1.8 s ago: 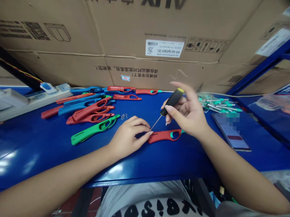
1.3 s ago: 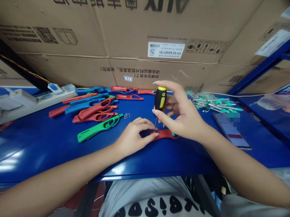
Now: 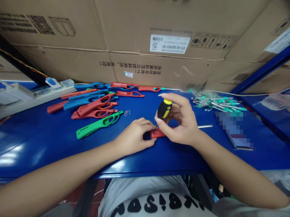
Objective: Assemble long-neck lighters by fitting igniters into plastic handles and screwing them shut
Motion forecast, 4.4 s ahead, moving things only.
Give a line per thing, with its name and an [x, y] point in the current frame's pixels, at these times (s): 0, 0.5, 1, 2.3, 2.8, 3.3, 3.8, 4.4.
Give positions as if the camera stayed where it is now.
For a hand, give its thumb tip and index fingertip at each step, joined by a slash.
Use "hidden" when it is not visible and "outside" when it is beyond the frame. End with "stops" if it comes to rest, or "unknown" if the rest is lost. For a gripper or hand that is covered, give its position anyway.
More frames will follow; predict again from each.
black and yellow screwdriver: [163, 112] [163, 110] [166, 113] [165, 113] [163, 113] [163, 116] [162, 118] [163, 113]
assembled red long-neck lighter: [164, 133] [165, 133] [169, 132] [169, 132] [168, 132] [169, 132] [167, 133] [170, 132]
right hand: [158, 121]/[160, 97] [157, 120]/[160, 94] [159, 119]/[156, 99] [165, 112]/[157, 96] [164, 114]/[155, 100] [165, 116]/[154, 103] [162, 121]/[154, 110] [167, 112]/[155, 99]

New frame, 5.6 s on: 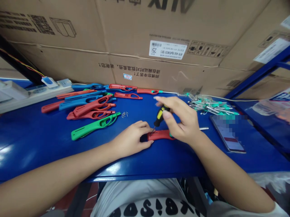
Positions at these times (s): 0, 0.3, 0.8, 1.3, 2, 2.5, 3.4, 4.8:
black and yellow screwdriver: [160, 116] [164, 118] [160, 116] [157, 123] [190, 90] [191, 103] [185, 105] [183, 107]
assembled red long-neck lighter: [166, 134] [166, 134] [166, 134] [166, 135] [158, 129] [156, 110] [155, 90] [155, 90]
left hand: [152, 141]/[156, 134] [152, 141]/[156, 133] [152, 141]/[156, 134] [153, 141]/[156, 135] [140, 134]/[146, 126] [144, 112]/[144, 109] [146, 91]/[147, 89] [146, 91]/[146, 88]
right hand: [162, 115]/[154, 100] [160, 117]/[153, 105] [165, 114]/[153, 104] [163, 121]/[150, 120] [192, 93]/[188, 88] [189, 106]/[185, 104] [184, 108]/[180, 105] [177, 107]/[177, 104]

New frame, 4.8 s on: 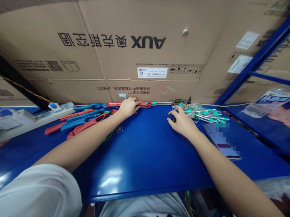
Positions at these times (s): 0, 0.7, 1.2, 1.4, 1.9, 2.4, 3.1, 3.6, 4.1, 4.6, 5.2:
red plastic handle half: [114, 105] [114, 105] [123, 104] [123, 105] [127, 108] [149, 125] [149, 128] [149, 132] stops
red plastic handle half: [115, 112] [115, 112] [115, 112] [115, 112] [124, 113] [146, 128] [146, 140] [150, 145] [148, 142] [147, 141] [146, 143]
metal igniter tube with wires: hidden hidden hidden hidden hidden hidden hidden hidden hidden [200, 108] [178, 107]
left hand: [140, 106]/[140, 103] [139, 104]/[139, 102] [120, 108]/[120, 107] [119, 108]/[120, 109] [123, 115]/[125, 113] [146, 129]/[146, 129] [139, 144]/[143, 139] [143, 151]/[146, 141] [141, 146]/[143, 139] [139, 145]/[141, 141] [139, 147]/[142, 136]
right hand: [168, 119]/[168, 115] [167, 119]/[167, 117] [166, 117]/[164, 121] [165, 118]/[164, 121] [165, 118]/[165, 123] [161, 124]/[159, 123] [161, 137]/[156, 134] [166, 130]/[160, 130] [197, 117]/[197, 116] [199, 109]/[198, 108] [176, 110]/[174, 107]

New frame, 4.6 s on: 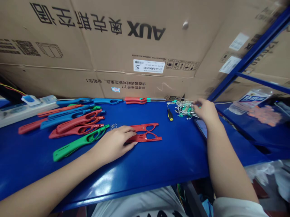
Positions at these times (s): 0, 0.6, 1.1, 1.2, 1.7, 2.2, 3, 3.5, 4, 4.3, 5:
metal igniter tube with wires: [194, 105] [175, 104] [156, 122] [156, 124] [153, 128] [156, 131] [160, 137] [160, 138] [159, 138] stops
left hand: [135, 142]/[137, 138] [135, 144]/[138, 133] [141, 138]/[145, 129] [141, 137]/[143, 125] [137, 139]/[143, 127] [139, 134]/[142, 130] [139, 136]/[145, 134] [141, 137]/[146, 135] [140, 137]/[145, 136] [140, 137]/[145, 136] [156, 139]/[156, 140]
right hand: [193, 106]/[192, 105] [173, 106]/[171, 104] [156, 125]/[152, 123] [155, 127]/[151, 124] [153, 132]/[152, 130] [157, 132]/[154, 136] [162, 137]/[162, 139] [164, 137]/[163, 141] [163, 138]/[163, 142] [162, 138]/[162, 141] [162, 137]/[160, 141]

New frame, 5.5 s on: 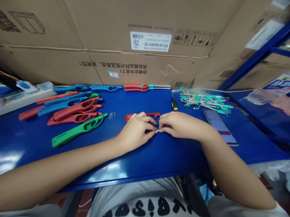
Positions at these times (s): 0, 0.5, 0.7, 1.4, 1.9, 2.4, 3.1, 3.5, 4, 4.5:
red plastic handle half: [149, 131] [147, 134] [147, 135] [137, 133] [138, 133] [136, 136] [137, 136] [138, 135] [139, 135] [139, 133]
metal igniter tube with wires: [158, 130] [158, 131] [158, 133] [156, 133] [149, 131] [146, 130] [143, 132] [143, 134] [143, 135] [145, 132]
left hand: [157, 132]/[158, 133] [157, 133]/[157, 134] [158, 135]/[157, 136] [133, 125]/[139, 122] [137, 131]/[143, 123] [137, 125]/[140, 126] [136, 133]/[140, 135] [134, 143]/[139, 134] [129, 142]/[139, 134] [134, 138]/[138, 134]
right hand: [165, 129]/[164, 132] [162, 129]/[165, 134] [163, 130]/[164, 134] [158, 133]/[154, 131] [146, 136]/[146, 135] [148, 131]/[148, 130] [147, 130]/[147, 131] [147, 132]/[147, 132] [147, 135]/[147, 136] [146, 128]/[146, 132]

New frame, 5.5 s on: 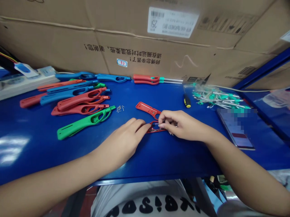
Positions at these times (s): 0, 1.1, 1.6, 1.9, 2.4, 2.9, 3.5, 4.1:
red plastic handle half: [151, 128] [150, 127] [149, 127] [150, 128] [150, 128] [151, 128] [150, 128] [145, 129]
metal igniter tube with wires: [160, 129] [162, 129] [163, 129] [171, 129] [177, 127] stops
teal plastic trigger: hidden hidden hidden hidden hidden [204, 93] [157, 126] [154, 127]
left hand: [140, 135]/[151, 128] [140, 134]/[154, 131] [140, 135]/[153, 133] [137, 135]/[152, 131] [138, 136]/[151, 132] [143, 134]/[152, 130] [146, 131]/[151, 128] [148, 132]/[151, 128]
right hand: [160, 126]/[161, 127] [165, 131]/[161, 134] [165, 131]/[163, 135] [164, 136]/[161, 133] [201, 92]/[201, 93] [195, 91]/[196, 93] [164, 126]/[163, 129] [159, 129]/[159, 130]

